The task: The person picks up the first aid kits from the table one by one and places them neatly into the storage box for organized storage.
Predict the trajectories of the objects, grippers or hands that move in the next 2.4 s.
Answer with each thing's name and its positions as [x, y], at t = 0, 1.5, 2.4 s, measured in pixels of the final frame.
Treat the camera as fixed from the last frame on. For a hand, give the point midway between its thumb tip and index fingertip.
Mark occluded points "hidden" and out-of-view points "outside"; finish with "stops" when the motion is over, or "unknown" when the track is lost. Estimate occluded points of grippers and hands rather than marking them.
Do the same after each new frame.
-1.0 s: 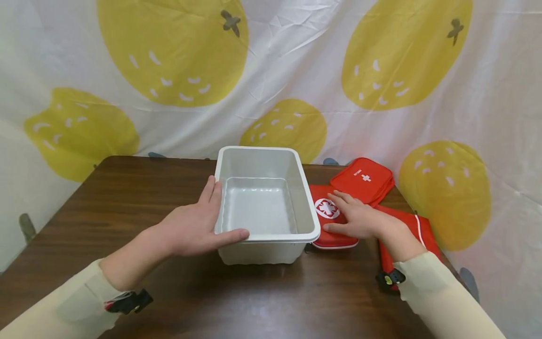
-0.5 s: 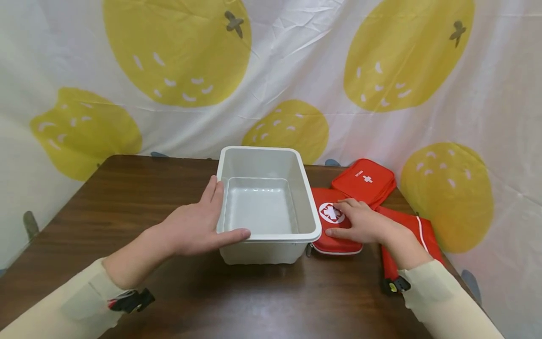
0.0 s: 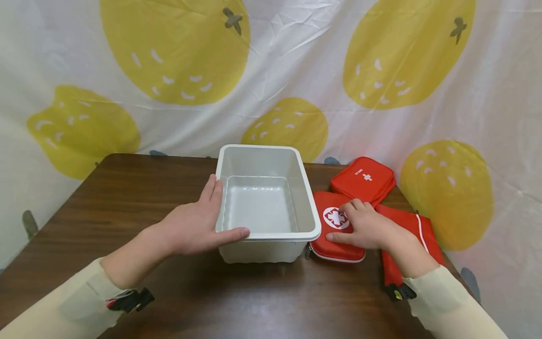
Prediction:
right hand: [334, 223] [340, 206] [343, 195]

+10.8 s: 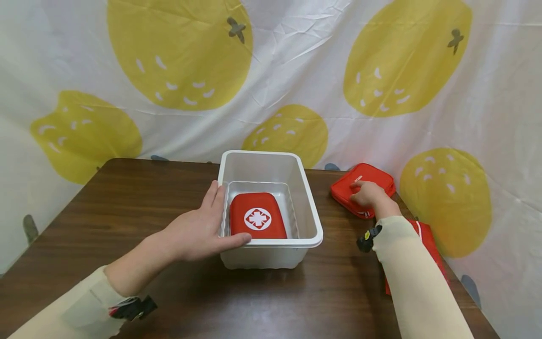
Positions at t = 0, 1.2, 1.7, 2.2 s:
red soft first aid bag with white cross: [362, 188] [346, 193] [342, 199] [341, 208]
right hand: [348, 189] [336, 200] [337, 210] [338, 220]

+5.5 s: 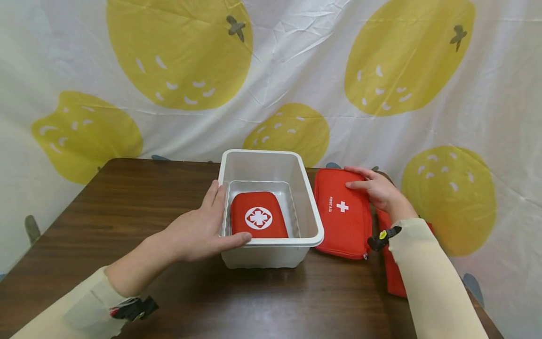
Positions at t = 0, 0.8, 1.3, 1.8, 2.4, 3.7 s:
red soft first aid bag with white cross: [343, 213] [345, 213] [350, 208] [356, 205] [365, 186] [337, 149]
right hand: [344, 175] [346, 177] [354, 172] [361, 168] [372, 149] [349, 109]

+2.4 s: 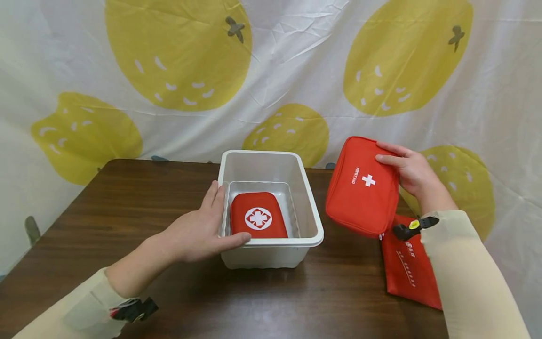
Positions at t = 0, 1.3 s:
red soft first aid bag with white cross: [364, 186] [336, 149]
right hand: [371, 149] [348, 110]

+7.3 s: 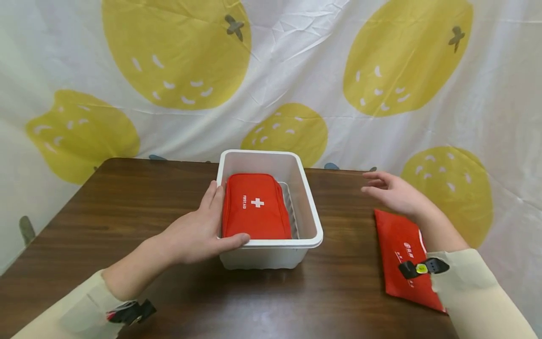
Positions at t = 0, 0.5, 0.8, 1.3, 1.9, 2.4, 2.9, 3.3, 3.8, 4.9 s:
flat red pouch with white zipper: [411, 260] [411, 260] [411, 260] [394, 249] [373, 236] [362, 230] [354, 233] [346, 235] stops
right hand: [360, 181] [390, 226] [389, 233] [373, 225] [355, 218] [345, 215] [337, 216] [336, 209] [361, 202] [348, 197]

